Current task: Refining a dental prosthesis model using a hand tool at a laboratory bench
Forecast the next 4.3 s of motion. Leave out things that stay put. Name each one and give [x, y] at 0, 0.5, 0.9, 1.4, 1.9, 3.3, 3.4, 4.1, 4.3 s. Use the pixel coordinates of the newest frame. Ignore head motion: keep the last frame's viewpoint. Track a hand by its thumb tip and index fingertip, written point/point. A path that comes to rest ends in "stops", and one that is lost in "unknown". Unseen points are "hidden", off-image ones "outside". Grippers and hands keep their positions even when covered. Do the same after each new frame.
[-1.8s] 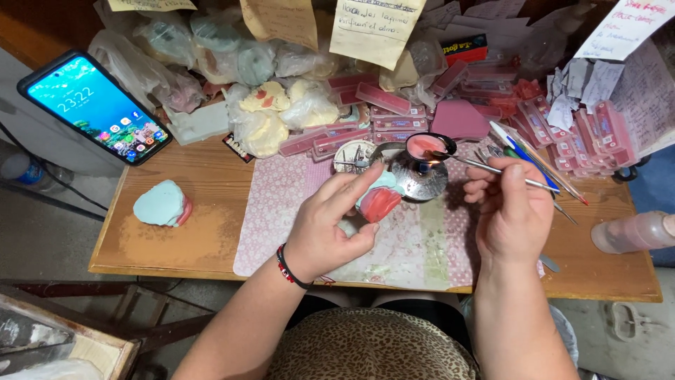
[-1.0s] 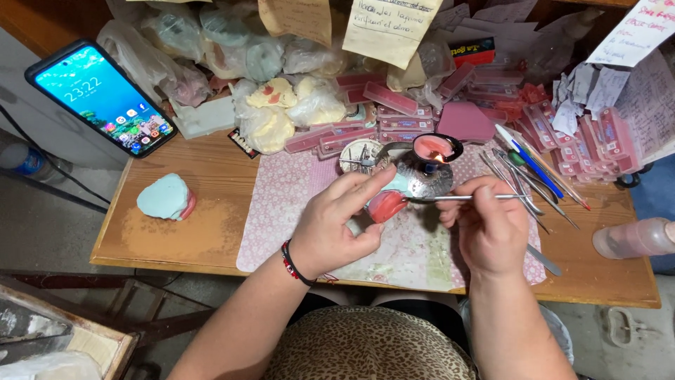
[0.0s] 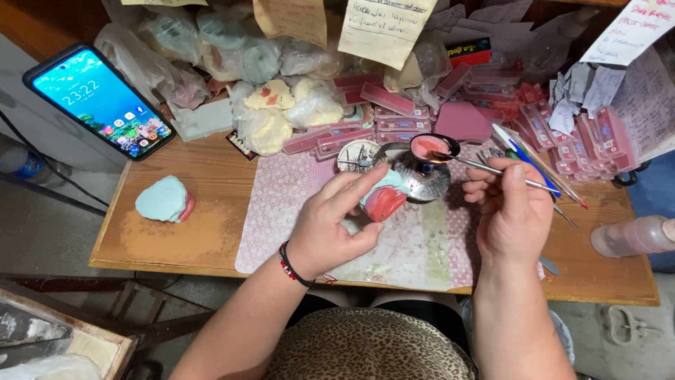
thin metal wax spatula: [498, 172] [479, 188] [457, 210] [507, 192] [509, 188] [455, 217] [464, 215] [505, 184] [486, 192]
right hand: [516, 166]/[493, 165] [500, 183]/[474, 181] [462, 207]/[445, 205] [503, 182]/[480, 179] [510, 179]/[488, 173] [462, 220]/[448, 214] [465, 219]/[450, 213] [508, 172]/[490, 168] [503, 186]/[479, 184]

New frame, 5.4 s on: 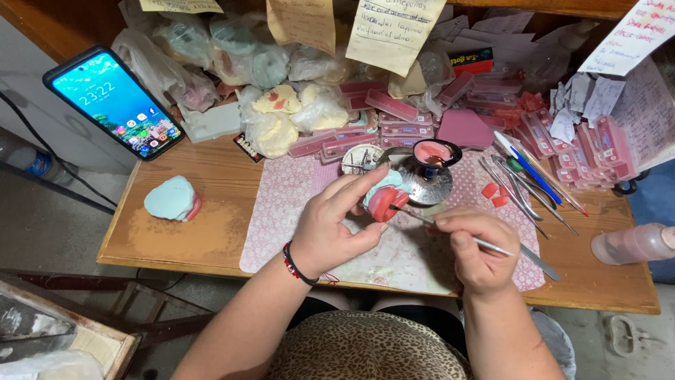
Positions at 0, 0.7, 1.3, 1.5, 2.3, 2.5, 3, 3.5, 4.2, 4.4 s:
light blue dental cast with red wax rim: [387, 197] [385, 197] [385, 194] [384, 193] [372, 200] [372, 200] [380, 204] [379, 208] stops
thin metal wax spatula: [451, 229] [463, 220] [513, 200] [515, 201] [520, 199] [525, 194] [512, 190] [456, 224] [507, 200] [505, 189]
left hand: [382, 223]/[384, 170] [383, 223]/[382, 170] [384, 222]/[373, 165] [382, 222]/[369, 163] [380, 235]/[357, 180] [380, 238]/[357, 175] [384, 242]/[376, 163] [388, 240]/[385, 161] [382, 237]/[385, 170] [384, 236]/[383, 167]
right hand: [454, 234]/[442, 226] [463, 222]/[451, 217] [510, 190]/[503, 188] [511, 191]/[506, 189] [540, 198]/[521, 191] [531, 185]/[515, 181] [508, 176]/[496, 175] [468, 223]/[453, 222] [508, 191]/[492, 187] [505, 178]/[490, 176]

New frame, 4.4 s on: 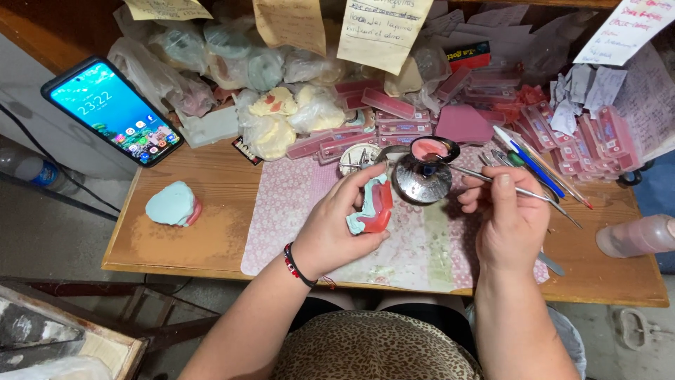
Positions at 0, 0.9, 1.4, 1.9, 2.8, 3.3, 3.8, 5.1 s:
thin metal wax spatula: [504, 186] [434, 228] [488, 214] [507, 186] [467, 229] [508, 185] [444, 216] [446, 216]
left hand: [383, 237]/[380, 167] [378, 234]/[380, 167] [381, 234]/[382, 165] [380, 231]/[372, 161] [376, 230]/[373, 170] [379, 243]/[363, 164] [379, 222]/[372, 182] [375, 214]/[375, 187]
right hand: [503, 174]/[489, 173] [429, 232]/[423, 226] [482, 206]/[466, 202] [506, 173]/[490, 171] [459, 225]/[447, 220] [504, 169]/[491, 170] [450, 219]/[442, 215] [452, 214]/[442, 211]

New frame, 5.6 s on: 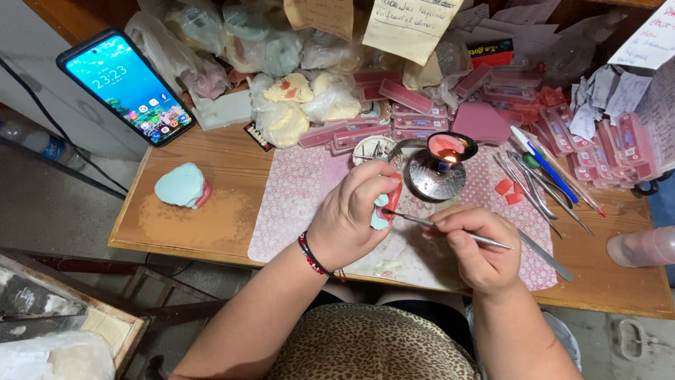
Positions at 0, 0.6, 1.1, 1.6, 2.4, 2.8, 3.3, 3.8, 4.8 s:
light blue dental cast with red wax rim: [386, 204] [385, 198] [388, 205] [387, 207] [388, 197] [390, 199] [398, 210] [411, 225] [407, 227]
thin metal wax spatula: [447, 229] [521, 184] [473, 219] [448, 236] [496, 184] [521, 248] [578, 202] [504, 216] [504, 216]
round metal alcohol burner: [438, 176] [438, 176] [438, 176] [438, 176] [440, 178] [447, 197] [444, 206] stops
flat metal scalpel: [541, 252] [541, 252] [541, 252] [541, 252] [541, 252] [541, 252] hidden hidden [529, 244]
left hand: [387, 209]/[395, 184] [382, 208]/[387, 176] [387, 211]/[397, 182] [382, 214]/[398, 186] [395, 212]/[388, 171] [398, 215]/[391, 173] [405, 229]/[404, 181] [411, 247]/[423, 198] [408, 250]/[417, 198]
right hand: [448, 230]/[440, 227] [526, 173]/[511, 173] [474, 217]/[463, 214] [450, 237]/[440, 233] [520, 159]/[502, 169] [551, 224]/[530, 236] [600, 241]/[574, 195] [507, 220]/[501, 211] [550, 268]/[544, 245]

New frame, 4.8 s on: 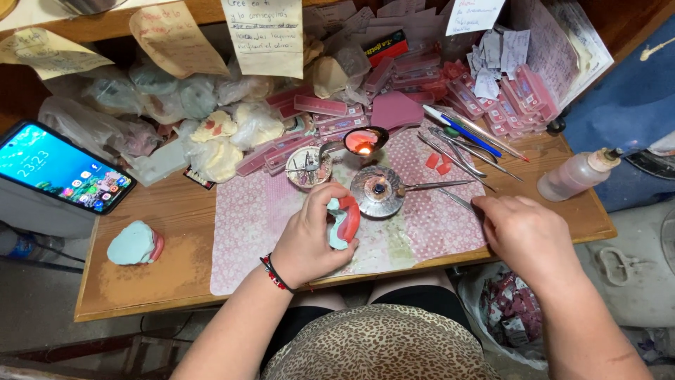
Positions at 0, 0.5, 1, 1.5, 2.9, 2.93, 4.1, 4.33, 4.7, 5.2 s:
light blue dental cast with red wax rim: [343, 221] [306, 218] [284, 205] [283, 205] [264, 237] [263, 235] [283, 224] [288, 230] [291, 233] [294, 233]
flat metal scalpel: [466, 204] [461, 208] [471, 198] [468, 198] [410, 233] [405, 233] [366, 234] [352, 233] stops
left hand: [352, 241]/[342, 192] [324, 235]/[296, 190] [307, 229]/[272, 180] [307, 226]/[270, 181] [268, 268]/[279, 206] [268, 270]/[278, 206] [300, 239]/[281, 195] [298, 224]/[289, 200] [297, 221]/[294, 200] [300, 222]/[297, 202]
right hand: [487, 221]/[477, 201] [482, 232]/[465, 210] [463, 199]/[460, 188] [463, 196]/[458, 187] [388, 236]/[386, 226] [383, 238]/[381, 227] [347, 240]/[346, 228] [335, 234]/[330, 228] [332, 231]/[328, 226] [333, 236]/[331, 232]

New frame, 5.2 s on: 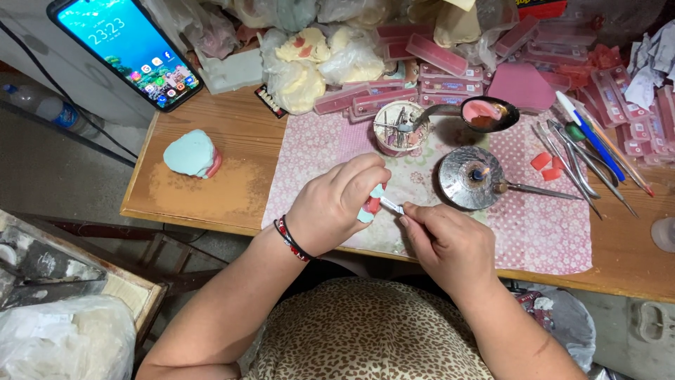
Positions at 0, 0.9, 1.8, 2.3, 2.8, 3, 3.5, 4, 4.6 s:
light blue dental cast with red wax rim: [371, 203] [372, 202] [364, 193] [366, 189] [366, 189] [362, 186] [367, 220] [375, 225] [370, 202]
flat metal scalpel: [406, 214] [403, 222] [446, 216] [533, 116] [565, 99] [593, 120] [449, 212] [425, 204] [430, 209]
left hand: [378, 191]/[390, 170] [371, 193]/[391, 167] [367, 189]/[378, 161] [364, 195]/[372, 165] [368, 202]/[372, 160] [373, 217]/[359, 152] [370, 256]/[381, 174] [356, 255]/[373, 186] [371, 226]/[359, 151]
right hand: [408, 217]/[407, 213] [404, 223]/[405, 222] [453, 223]/[449, 205] [529, 116]/[562, 115] [539, 102]/[604, 110] [602, 140]/[595, 117] [441, 223]/[432, 189] [417, 222]/[407, 195] [426, 221]/[433, 201]

